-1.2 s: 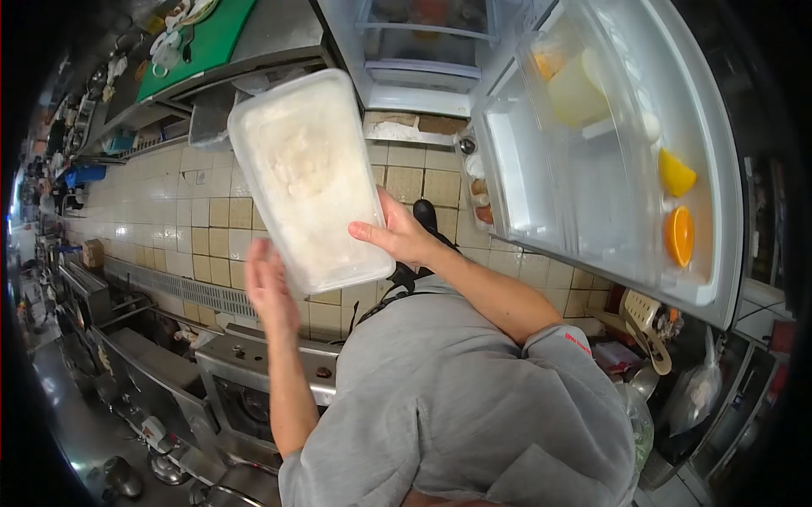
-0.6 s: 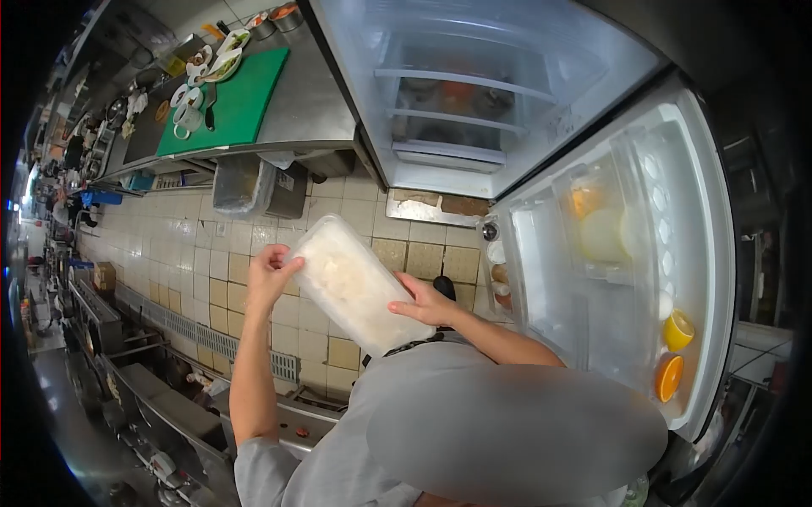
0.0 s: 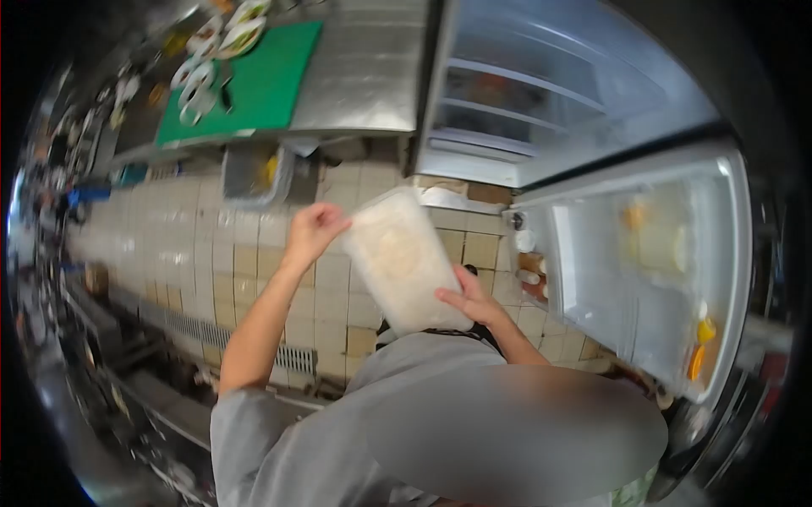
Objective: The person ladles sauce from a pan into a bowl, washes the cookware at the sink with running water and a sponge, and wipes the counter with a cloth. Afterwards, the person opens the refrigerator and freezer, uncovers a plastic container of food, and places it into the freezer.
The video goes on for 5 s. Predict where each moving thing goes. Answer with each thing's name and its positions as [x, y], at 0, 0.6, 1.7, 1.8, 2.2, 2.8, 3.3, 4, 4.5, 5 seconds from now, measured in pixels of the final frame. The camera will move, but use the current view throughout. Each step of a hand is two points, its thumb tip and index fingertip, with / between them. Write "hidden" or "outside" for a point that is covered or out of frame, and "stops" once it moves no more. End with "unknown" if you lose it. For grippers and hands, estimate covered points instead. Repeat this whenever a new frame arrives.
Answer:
clear plastic container of dumplings: [403, 262] [411, 262] [425, 264] [424, 264] [420, 262] [419, 258] [421, 215] [398, 205] [403, 213] [406, 213]
translucent plastic container lid: [403, 260] [410, 259] [425, 261] [423, 261] [419, 260] [418, 255] [420, 210] [400, 183] [410, 186] [525, 162]
left hand: [349, 223]/[336, 221] [344, 210]/[348, 208] [393, 227]/[375, 225] [392, 229]/[373, 226] [382, 240]/[374, 237] [377, 262]/[375, 245] [385, 217]/[411, 203] [402, 218]/[386, 195] [408, 222]/[391, 190] [371, 219]/[382, 200]
right hand: [436, 293]/[436, 264] [442, 292]/[444, 267] [452, 298]/[456, 268] [451, 298]/[455, 269] [449, 296]/[453, 267] [449, 290]/[451, 265] [467, 236]/[469, 204] [452, 251]/[439, 225] [474, 244]/[464, 220] [568, 221]/[567, 209]

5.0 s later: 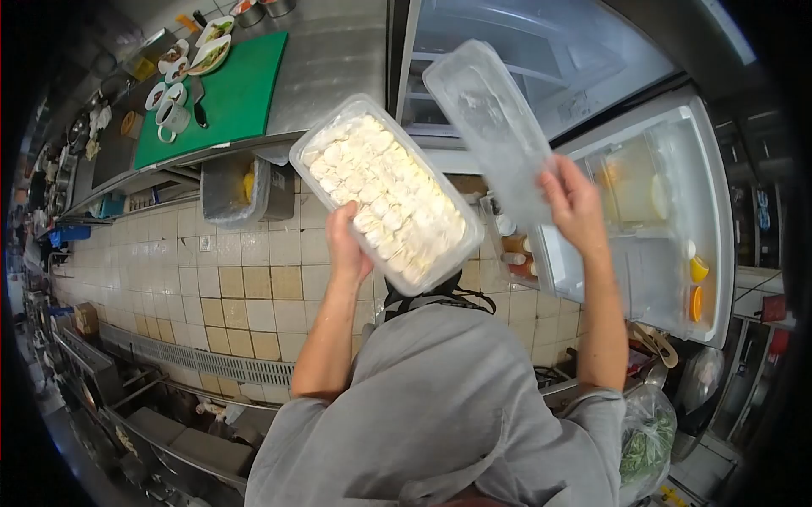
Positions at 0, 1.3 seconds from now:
clear plastic container of dumplings: [386, 194] [476, 141]
translucent plastic container lid: [492, 128] [524, 156]
left hand: [352, 202]/[362, 186] [462, 114]/[472, 126]
right hand: [542, 176]/[539, 166] [535, 155]/[519, 153]

